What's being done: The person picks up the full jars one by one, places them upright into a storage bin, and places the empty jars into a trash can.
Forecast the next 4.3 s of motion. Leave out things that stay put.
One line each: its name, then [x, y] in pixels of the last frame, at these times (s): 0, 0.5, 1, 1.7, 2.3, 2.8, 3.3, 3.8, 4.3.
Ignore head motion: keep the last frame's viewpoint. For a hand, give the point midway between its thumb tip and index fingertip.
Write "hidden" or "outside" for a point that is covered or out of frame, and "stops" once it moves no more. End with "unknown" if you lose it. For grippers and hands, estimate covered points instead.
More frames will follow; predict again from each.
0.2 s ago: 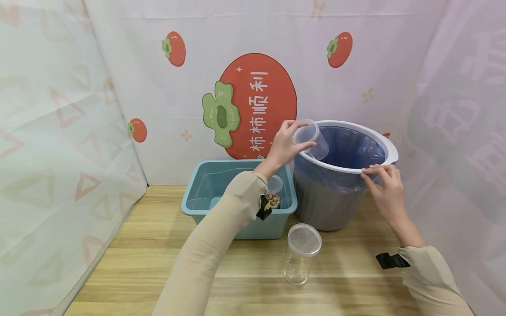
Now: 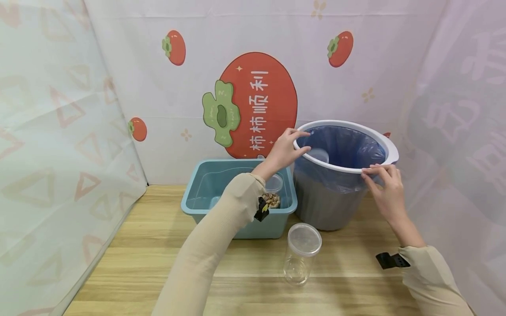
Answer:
tall empty clear plastic jar with lid: [300, 255] [300, 255] [300, 255] [300, 255] [300, 255] [300, 255] [301, 253] [300, 254] [296, 244]
left hand: [311, 142] [306, 168] [306, 191] [306, 223] [304, 234] [305, 239] [309, 244] [310, 243] [299, 228]

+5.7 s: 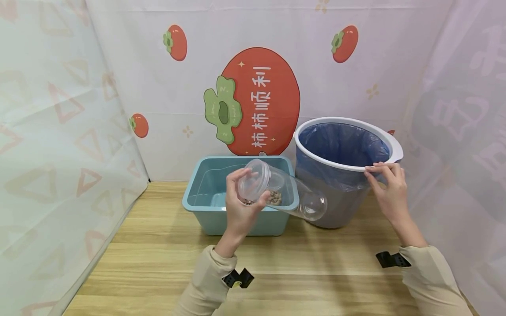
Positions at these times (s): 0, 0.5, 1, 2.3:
tall empty clear plastic jar with lid: [284, 191] [285, 161] [294, 135] [319, 141]
left hand: [259, 182] [255, 155] [269, 128] [315, 131]

